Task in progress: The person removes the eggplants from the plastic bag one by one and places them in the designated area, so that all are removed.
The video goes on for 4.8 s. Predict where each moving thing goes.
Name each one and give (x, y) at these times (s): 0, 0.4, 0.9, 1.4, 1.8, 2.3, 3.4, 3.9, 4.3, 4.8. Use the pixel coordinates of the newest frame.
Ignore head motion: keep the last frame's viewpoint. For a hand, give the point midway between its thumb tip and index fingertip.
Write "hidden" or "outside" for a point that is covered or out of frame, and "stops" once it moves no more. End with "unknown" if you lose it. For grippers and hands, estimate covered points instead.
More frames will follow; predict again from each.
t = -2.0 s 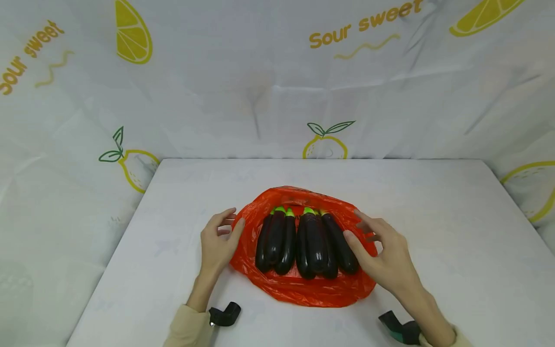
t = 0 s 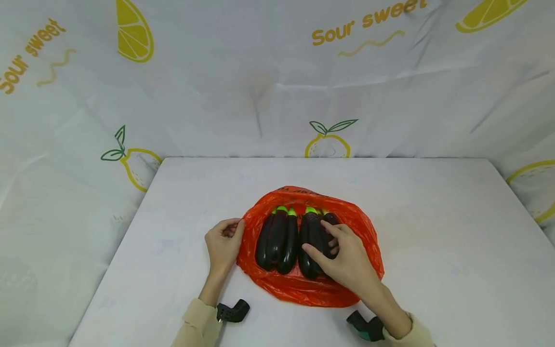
dark purple eggplant with green stem: (317, 239) (315, 237) (325, 229) (358, 211) (378, 204) (392, 203) (393, 213) stops
right hand: (320, 236) (322, 237) (333, 234) (366, 214) (387, 206) (401, 205) (404, 214) (403, 214) (404, 212) (408, 207)

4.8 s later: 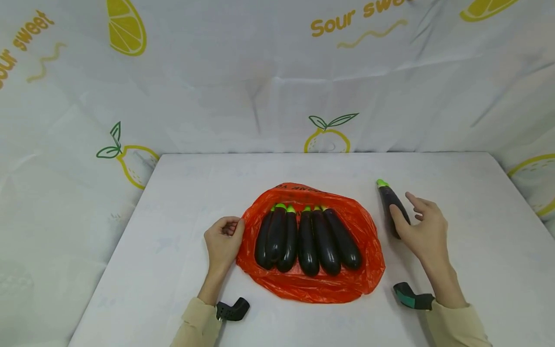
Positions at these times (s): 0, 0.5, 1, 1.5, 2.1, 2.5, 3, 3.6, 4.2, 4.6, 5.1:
dark purple eggplant with green stem: (276, 233) (276, 233) (276, 233) (276, 233) (276, 233) (276, 233) (275, 231) (280, 231) (292, 228) (304, 230) (307, 232)
right hand: (409, 202) (392, 199) (362, 206) (320, 217) (287, 228) (282, 228) (280, 230) (287, 229) (300, 232) (314, 234) (316, 236)

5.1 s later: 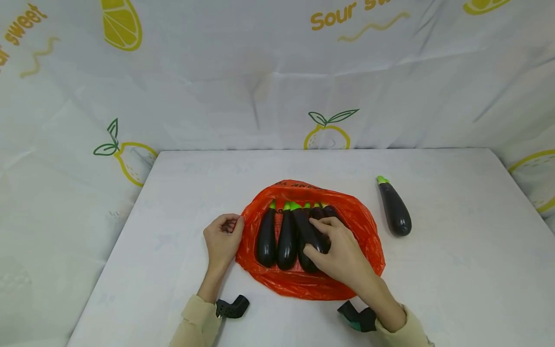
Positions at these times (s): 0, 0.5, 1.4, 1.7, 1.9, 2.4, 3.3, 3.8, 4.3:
dark purple eggplant with green stem: (307, 229) (308, 230) (315, 223) (328, 215) (338, 211) (363, 199) (403, 189) (412, 190) (414, 194)
right hand: (316, 233) (315, 235) (324, 227) (336, 220) (345, 216) (374, 205) (414, 194) (425, 196) (429, 199)

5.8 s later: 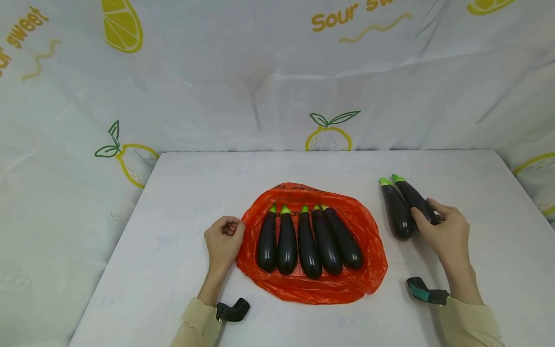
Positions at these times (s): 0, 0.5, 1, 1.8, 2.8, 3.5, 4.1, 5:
right hand: (432, 207) (430, 208) (431, 208) (426, 198) (382, 213) (362, 220) (351, 231) (350, 235)

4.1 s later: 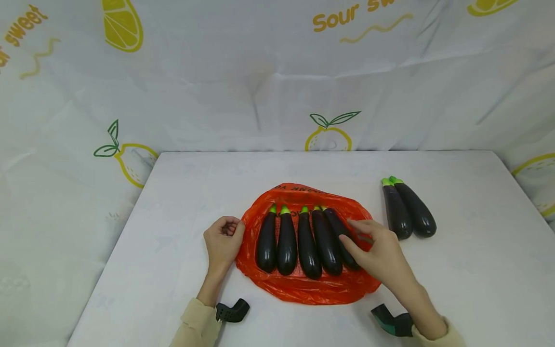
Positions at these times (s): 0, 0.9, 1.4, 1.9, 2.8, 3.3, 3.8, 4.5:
right hand: (351, 231) (350, 235) (349, 238) (350, 237) (351, 237) (350, 239) (349, 242) (354, 238)

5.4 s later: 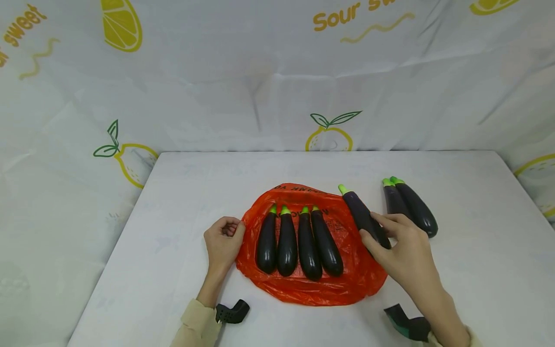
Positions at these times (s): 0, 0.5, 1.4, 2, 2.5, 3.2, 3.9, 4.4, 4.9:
dark purple eggplant with green stem: (365, 220) (380, 212) (398, 203) (414, 195) (426, 192) (436, 193) (436, 197) (431, 199) (430, 200)
right hand: (374, 226) (391, 218) (410, 210) (427, 203) (441, 199) (453, 198) (451, 202) stops

